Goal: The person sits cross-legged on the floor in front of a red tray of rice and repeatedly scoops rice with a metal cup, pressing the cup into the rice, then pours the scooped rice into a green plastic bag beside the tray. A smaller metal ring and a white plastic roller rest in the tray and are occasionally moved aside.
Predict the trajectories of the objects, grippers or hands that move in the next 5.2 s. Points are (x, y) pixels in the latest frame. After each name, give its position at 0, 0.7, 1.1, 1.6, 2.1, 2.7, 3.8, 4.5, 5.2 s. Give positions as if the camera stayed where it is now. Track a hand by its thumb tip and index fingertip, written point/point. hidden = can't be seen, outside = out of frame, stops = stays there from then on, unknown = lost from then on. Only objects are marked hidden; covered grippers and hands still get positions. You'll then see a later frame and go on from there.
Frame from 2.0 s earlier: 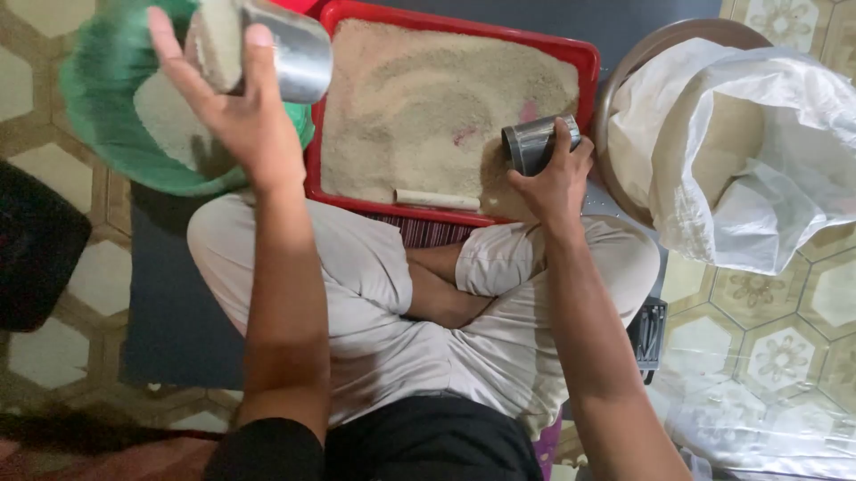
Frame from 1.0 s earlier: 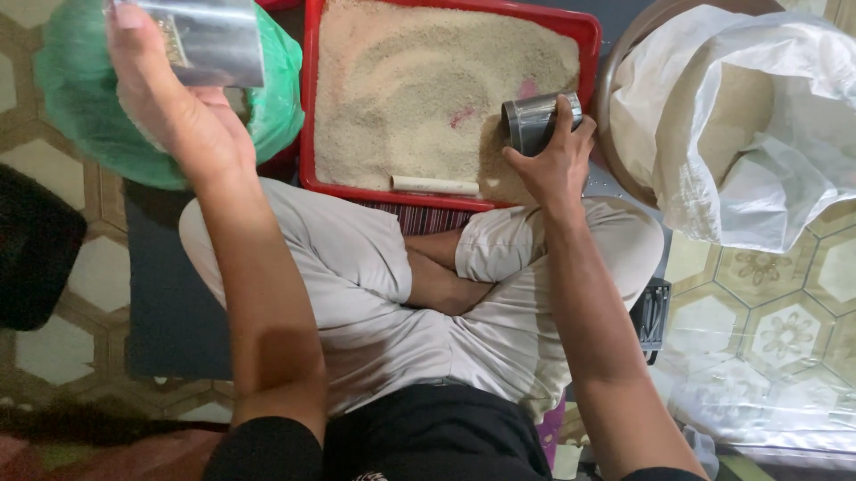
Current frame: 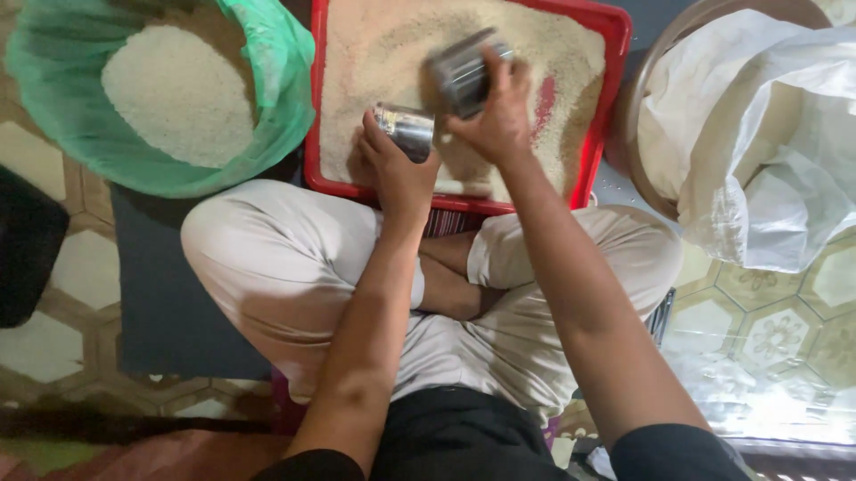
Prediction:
small metal measuring cup: (404, 132) (364, 135) (383, 130) (441, 79) (493, 108) (493, 80) (492, 96) stops
large dark metal cup: (469, 73) (549, 114) (458, 132) (508, 114) (580, 77) (589, 60) (562, 54) (584, 130) (581, 131)
white plastic roller: (461, 188) (461, 188) (461, 188) (461, 188) (461, 188) (461, 188) (461, 188) (466, 176) (525, 72)
left hand: (429, 153)/(369, 111) (394, 151)/(317, 120) (411, 149)/(338, 115) (450, 95)/(419, 65) (487, 146)/(496, 128) (478, 149)/(494, 111) (471, 142)/(489, 103) (459, 178)/(456, 164) (495, 62)/(510, 52)
right hand: (454, 120)/(483, 46) (521, 138)/(584, 99) (422, 161)/(476, 115) (526, 138)/(523, 120) (592, 122)/(626, 84) (550, 99)/(647, 32) (531, 104)/(588, 25) (546, 169)/(617, 107) (544, 167)/(611, 112)

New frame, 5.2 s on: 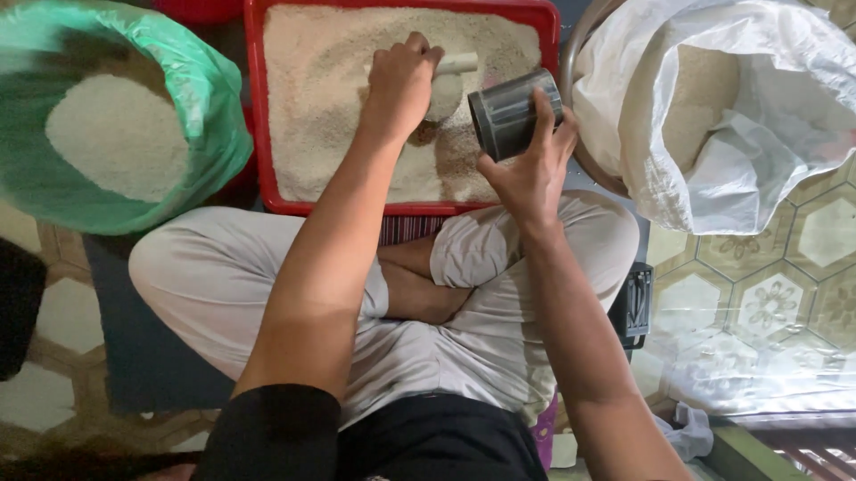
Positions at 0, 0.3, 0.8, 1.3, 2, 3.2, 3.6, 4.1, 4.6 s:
large dark metal cup: (515, 115) (521, 109) (529, 106) (530, 103) (529, 103) (529, 98) (532, 99) (522, 101) (513, 112)
white plastic roller: (431, 64) (425, 97) (425, 60) (423, 135) (410, 186) stops
left hand: (428, 60)/(442, 48) (426, 91)/(427, 87) (420, 62)/(428, 53) (420, 141)/(427, 127) (467, 94)/(409, 53) (371, 39)/(368, 26) (189, 152)/(183, 123) (144, 412)/(96, 402) (318, 185)/(294, 154)
right hand: (488, 156)/(537, 91) (492, 151)/(549, 87) (496, 144)/(560, 83) (496, 141)/(565, 80) (494, 144)/(560, 82) (495, 140)/(558, 78) (496, 136)/(563, 75) (486, 141)/(550, 75) (477, 147)/(533, 83)

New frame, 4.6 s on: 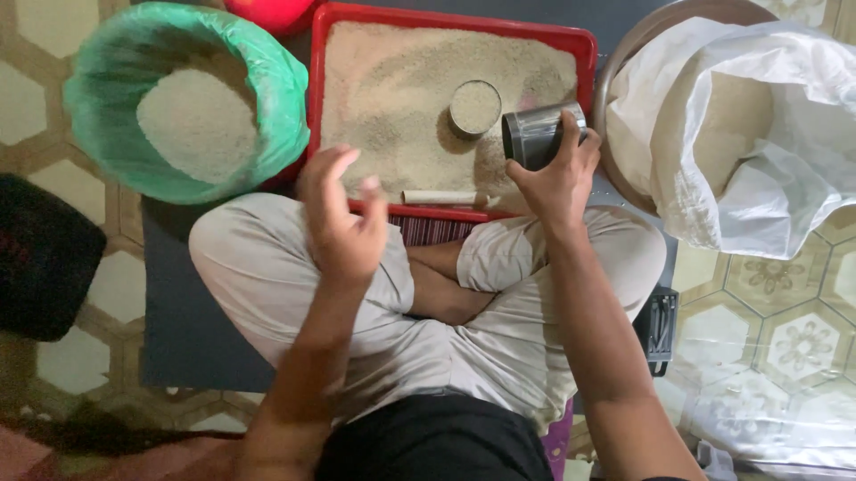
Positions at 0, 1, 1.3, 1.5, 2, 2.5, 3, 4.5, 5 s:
small metal measuring cup: (475, 108) (373, 74) (224, 75) (175, 80) (187, 82) (261, 70) (388, 154) (370, 158) (400, 143)
large dark metal cup: (543, 136) (532, 145) (527, 146) (529, 148) (533, 147) (534, 143) (526, 132) (524, 142) (456, 146)
left hand: (371, 177)/(356, 147) (406, 92)/(321, 43) (188, 80)/(136, 74) (126, 93)/(143, 74) (141, 100)/(108, 87) (217, 90)/(192, 39) (376, 135)/(348, 139) (394, 177)/(334, 139) (420, 153)/(359, 134)
right hand: (507, 166)/(563, 112) (507, 170)/(557, 120) (506, 169)/(557, 119) (508, 170)/(557, 119) (511, 172)/(557, 119) (505, 170)/(559, 118) (497, 160)/(546, 107) (492, 168)/(545, 122) (435, 167)/(481, 128)

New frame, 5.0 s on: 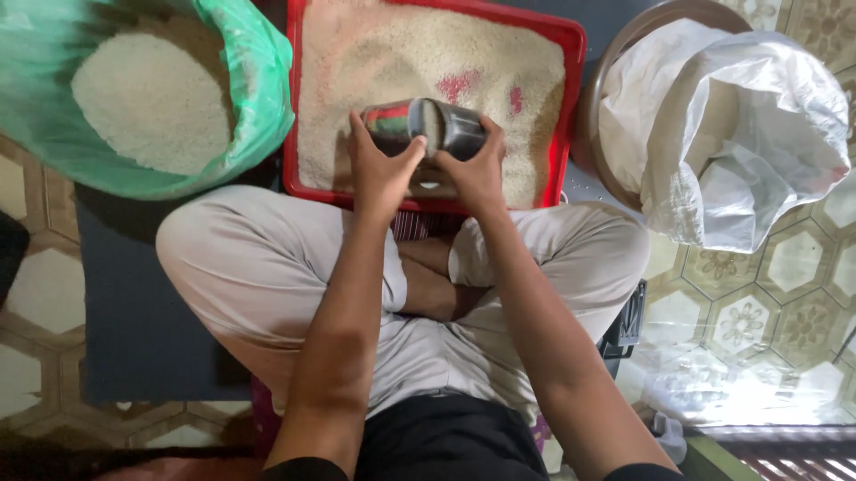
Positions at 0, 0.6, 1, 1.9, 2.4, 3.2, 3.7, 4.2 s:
small metal measuring cup: (397, 126) (463, 101) (474, 93) stops
large dark metal cup: (455, 131) (568, 87) (577, 71) (543, 54) (551, 53) (534, 148) (538, 143) (537, 141)
white plastic roller: (428, 186) (428, 186) (428, 186) (428, 186) (453, 185) (495, 43) (486, 75) (476, 77)
left hand: (422, 139)/(350, 113) (466, 130)/(470, 120) (470, 121)/(468, 105) (466, 147)/(480, 125) (443, 185)/(445, 184) (470, 51)/(479, 30) (466, 76)/(480, 66) (455, 84)/(466, 69)
right hand: (433, 153)/(481, 112) (583, 130)/(607, 95) (567, 108)/(640, 69) (513, 102)/(572, 24) (523, 111)/(573, 31) (508, 181)/(555, 121) (512, 172)/(561, 118) (509, 170)/(556, 119)

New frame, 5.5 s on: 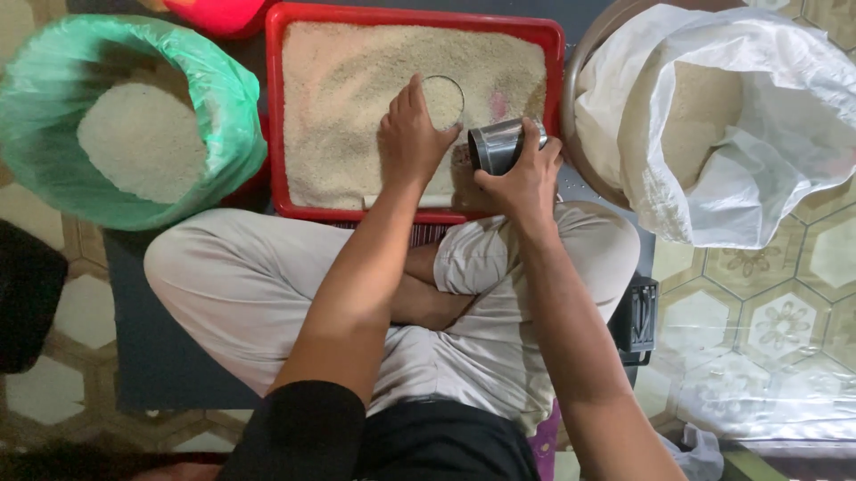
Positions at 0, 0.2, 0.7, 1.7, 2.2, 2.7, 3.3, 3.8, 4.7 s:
small metal measuring cup: (440, 103) (436, 100) (209, 78) (184, 94) (357, 164) (379, 157) (346, 166) (372, 122) (441, 118)
large dark metal cup: (506, 146) (507, 145) (507, 146) (507, 122) (403, 45) (413, 120) (495, 131) (442, 128) (508, 83)
left hand: (460, 127)/(415, 74) (456, 118)/(411, 68) (199, 82)/(87, 65) (162, 115)/(91, 82) (338, 154)/(322, 158) (405, 173)/(345, 143) (370, 175)/(301, 150) (399, 127)/(331, 116) (434, 162)/(439, 149)
right hand: (483, 175)/(526, 119) (484, 173)/(527, 118) (486, 174)/(526, 119) (483, 156)/(533, 95) (414, 92)/(407, 3) (413, 164)/(430, 88) (457, 157)/(515, 115) (438, 144)/(482, 123) (486, 128)/(553, 55)

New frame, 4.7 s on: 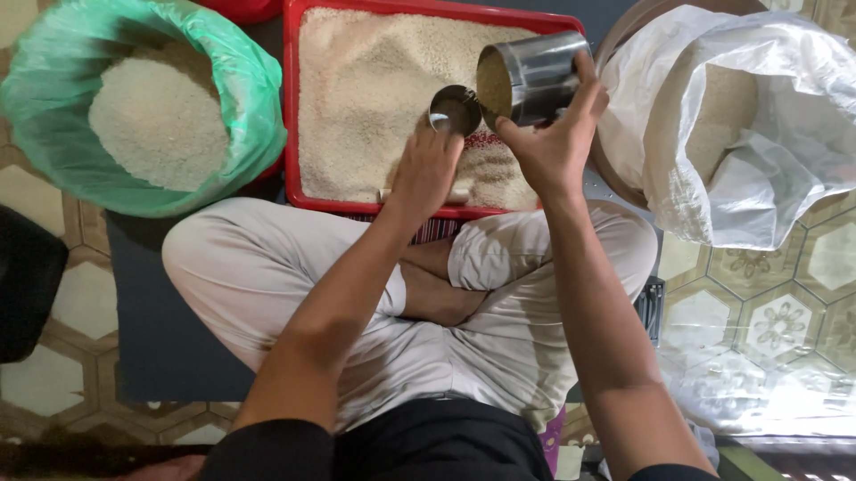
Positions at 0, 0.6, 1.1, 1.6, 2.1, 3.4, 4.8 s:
large dark metal cup: (532, 80) (493, 73) (544, 111) (516, 155) (525, 153) (515, 119) (518, 125)
white plastic roller: (428, 195) (419, 196) (368, 129) (370, 108) (388, 138) (445, 148) (408, 113)
left hand: (446, 157)/(452, 143) (422, 210)/(431, 187) (378, 153)/(366, 126) (373, 137)/(358, 105) (388, 168)/(371, 160) (439, 136)/(444, 117) (391, 147)/(385, 122)
right hand: (506, 124)/(582, 54) (479, 130)/(504, 55) (514, 159)/(574, 86) (491, 189)/(536, 126) (492, 183)/(548, 129) (487, 149)/(565, 101) (500, 172)/(534, 109)

